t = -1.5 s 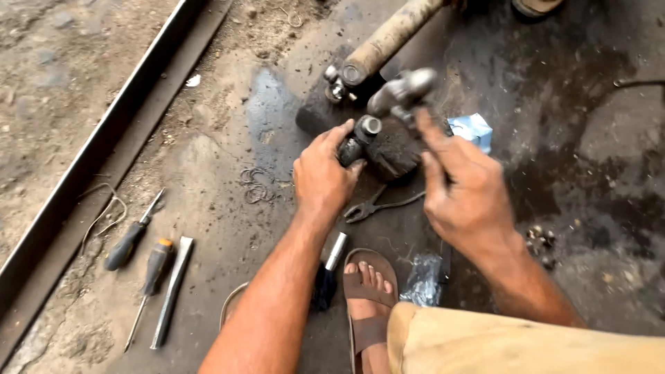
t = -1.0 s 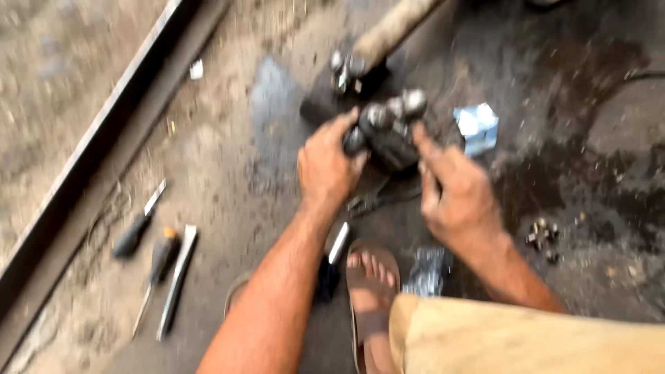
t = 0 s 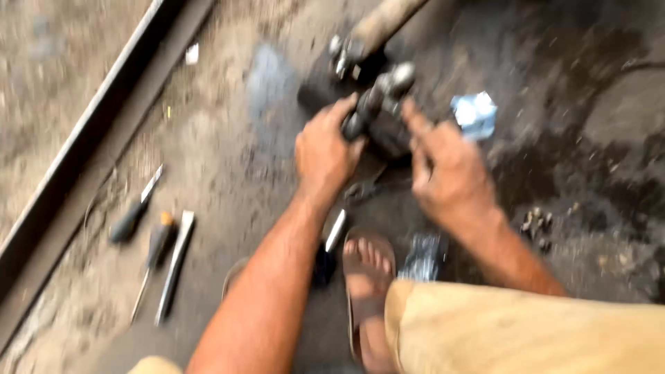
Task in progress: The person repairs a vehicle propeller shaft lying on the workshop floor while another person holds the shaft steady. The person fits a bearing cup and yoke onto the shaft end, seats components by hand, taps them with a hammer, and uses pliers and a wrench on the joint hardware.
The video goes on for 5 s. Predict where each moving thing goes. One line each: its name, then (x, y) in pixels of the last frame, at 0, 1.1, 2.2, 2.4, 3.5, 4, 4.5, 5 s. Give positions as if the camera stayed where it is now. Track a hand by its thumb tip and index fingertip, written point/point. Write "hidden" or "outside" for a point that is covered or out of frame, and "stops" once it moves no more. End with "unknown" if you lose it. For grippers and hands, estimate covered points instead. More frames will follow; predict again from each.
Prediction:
ball-peen hammer: (409, 119) (421, 104) (437, 120) (420, 127) (424, 124) (417, 136) (460, 175) (436, 193)
left hand: (364, 142)/(353, 98) (361, 139)/(349, 92) (364, 143)/(351, 98) (361, 142)/(349, 97) (363, 145)/(351, 100) (364, 144)/(350, 100) (359, 146)/(340, 105) (369, 129)/(351, 102)
right hand: (413, 148)/(407, 101) (420, 133)/(412, 86) (437, 146)/(439, 99) (424, 153)/(421, 109) (422, 152)/(421, 108) (415, 159)/(414, 118) (452, 189)/(478, 162) (432, 205)/(445, 180)

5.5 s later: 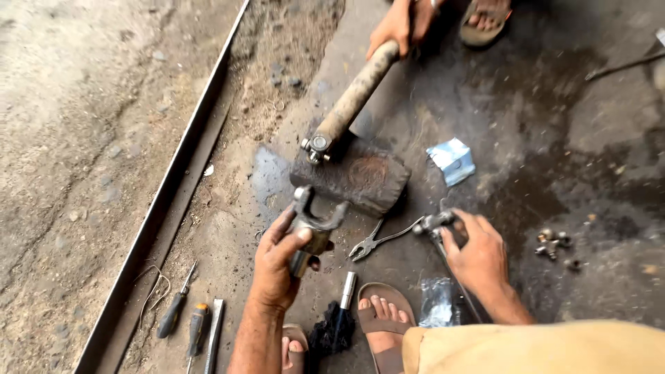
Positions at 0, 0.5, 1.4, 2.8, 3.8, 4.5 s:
ball-peen hammer: (452, 255) (436, 257) stops
steel yoke with stub shaft: (312, 231) (294, 226) (308, 201) (312, 201) (313, 189) (319, 187)
small steel bearing cup: (306, 143) (306, 143) (306, 143) (275, 147) hidden hidden
left hand: (307, 235)/(303, 200) (306, 236)/(281, 200) (311, 219)/(287, 183) (269, 135)/(276, 139) (291, 160)/(309, 150) (291, 161)/(310, 150)
right hand: (444, 231)/(453, 209) (409, 228)/(396, 199) (315, 200)/(304, 204) (316, 189)/(324, 185) (323, 178)/(339, 169) (328, 175)/(332, 163)

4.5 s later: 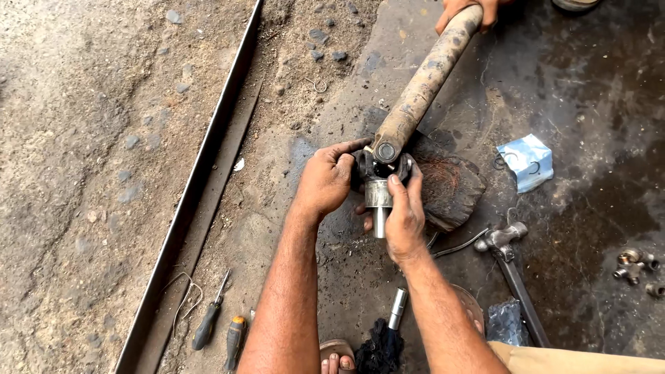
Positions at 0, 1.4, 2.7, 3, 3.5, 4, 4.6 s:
steel yoke with stub shaft: (380, 190) (372, 184) (356, 172) (361, 174) (365, 173) (365, 176) (368, 186)
propeller shaft: (427, 81) (427, 81) (446, 71) (447, 72) (436, 64) (437, 57) (444, 64)
left hand: (347, 158)/(367, 143) (361, 182)/(349, 188) (366, 198)/(339, 162) (374, 202)/(343, 160) (374, 200)/(346, 165) (377, 201)/(345, 175) (384, 208)/(345, 185)
right hand: (395, 178)/(395, 158) (395, 180)/(392, 168) (429, 146)/(394, 128) (429, 141)/(385, 127) (415, 181)/(378, 126) (421, 180)/(380, 127) (432, 175)/(388, 133)

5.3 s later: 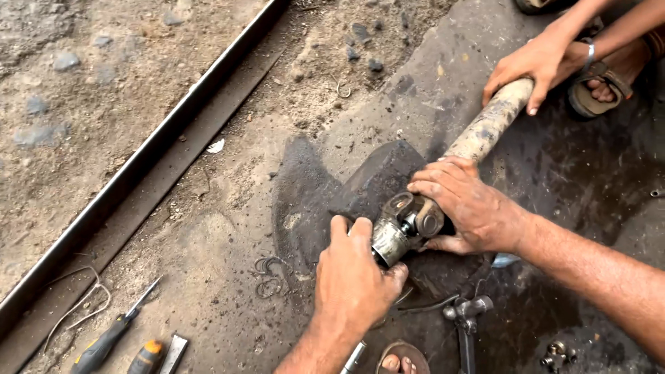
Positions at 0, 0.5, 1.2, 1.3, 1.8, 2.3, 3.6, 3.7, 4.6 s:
steel yoke with stub shaft: (390, 239) (387, 238) (404, 246) (403, 245) (367, 243) (352, 246) (381, 263) (365, 263) (459, 258)
left hand: (402, 273)/(368, 230) (399, 272)/(364, 228) (412, 282)/(366, 241) (410, 279)/(366, 242) (375, 276)/(344, 229) (358, 280)/(332, 222) (383, 280)/(362, 242) (367, 285)/(345, 244) (466, 273)/(434, 243)
right hand: (428, 246)/(412, 188) (419, 245)/(410, 187) (427, 245)/(417, 186) (425, 244)/(416, 190) (422, 250)/(423, 189) (430, 256)/(432, 199) (428, 207)/(417, 190) (426, 203)/(412, 191) (464, 256)/(450, 245)

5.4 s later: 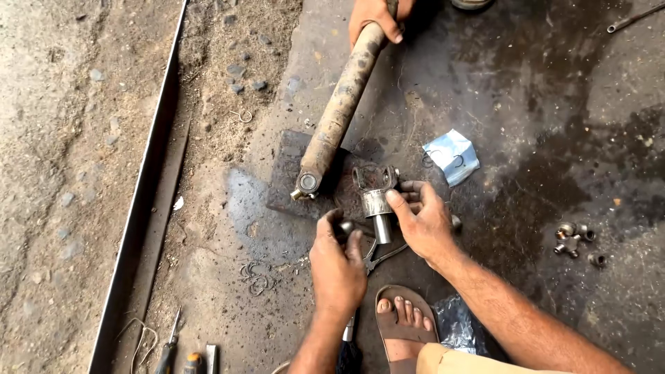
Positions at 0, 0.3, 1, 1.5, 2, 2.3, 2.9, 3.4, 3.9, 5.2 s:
propeller shaft: (342, 106) (342, 106) (330, 113) (325, 115) (334, 117) (342, 118) (338, 107) stops
small steel bearing cup: (344, 229) (396, 237) (423, 268) (418, 275) (426, 275) (435, 278) (439, 277) (434, 277) (433, 277) (425, 275)
left hand: (355, 231)/(338, 214) (411, 249)/(390, 228) (304, 197)/(315, 194) (287, 193)/(301, 202) (289, 197)/(292, 210) (293, 197)/(286, 198) (290, 199)/(290, 206) (304, 197)/(295, 203) (292, 200)/(295, 209) (287, 200)/(302, 204)
right hand: (388, 196)/(402, 190) (411, 231)/(402, 224) (415, 277)/(424, 261) (413, 284)/(420, 269) (419, 285)/(424, 269) (418, 288)/(425, 273) (417, 288)/(424, 275) (417, 287)/(423, 272) stops

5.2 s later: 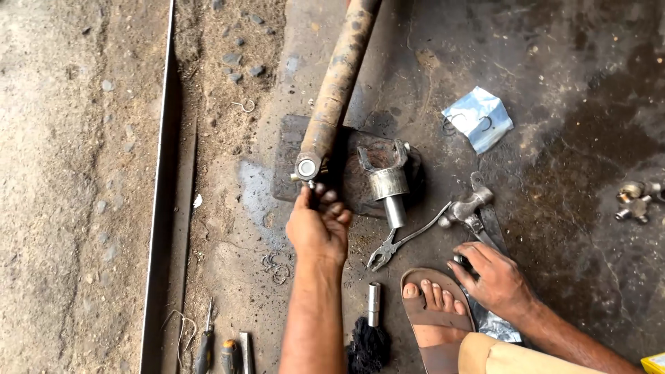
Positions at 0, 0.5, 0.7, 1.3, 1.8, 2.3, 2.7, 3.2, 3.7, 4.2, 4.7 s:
steel yoke with stub shaft: (388, 183) (388, 183) (388, 183) (388, 183) (388, 183) (388, 183) (388, 183) (388, 183) (389, 189) (311, 255) (309, 244)
propeller shaft: (337, 83) (337, 83) (337, 83) (337, 83) (337, 83) (337, 83) (337, 83) (337, 83) (337, 83) (343, 77) (354, 84)
small grease nipple: (311, 184) (314, 181) (314, 181) (316, 183) (348, 200) (451, 223) (518, 139) (511, 145) (511, 145) hidden hidden
left hand: (302, 186)/(318, 189) (306, 183)/(326, 183) (309, 181)/(323, 183) (307, 189)/(319, 193) (337, 201)/(348, 206) (442, 227)/(452, 222) (370, 219)/(368, 210) (355, 221)/(349, 216) (410, 199)/(366, 196) (326, 261)/(308, 247) (329, 248)/(300, 240)
right hand: (454, 268)/(458, 250) (454, 269)/(455, 252) (453, 269)/(454, 249) (459, 258)/(462, 235) (457, 240)/(461, 218) (458, 239)/(454, 217) (517, 143)/(524, 135) (458, 173)/(469, 165) (404, 240)/(413, 200) (344, 174)/(271, 168) (349, 193)/(302, 166)

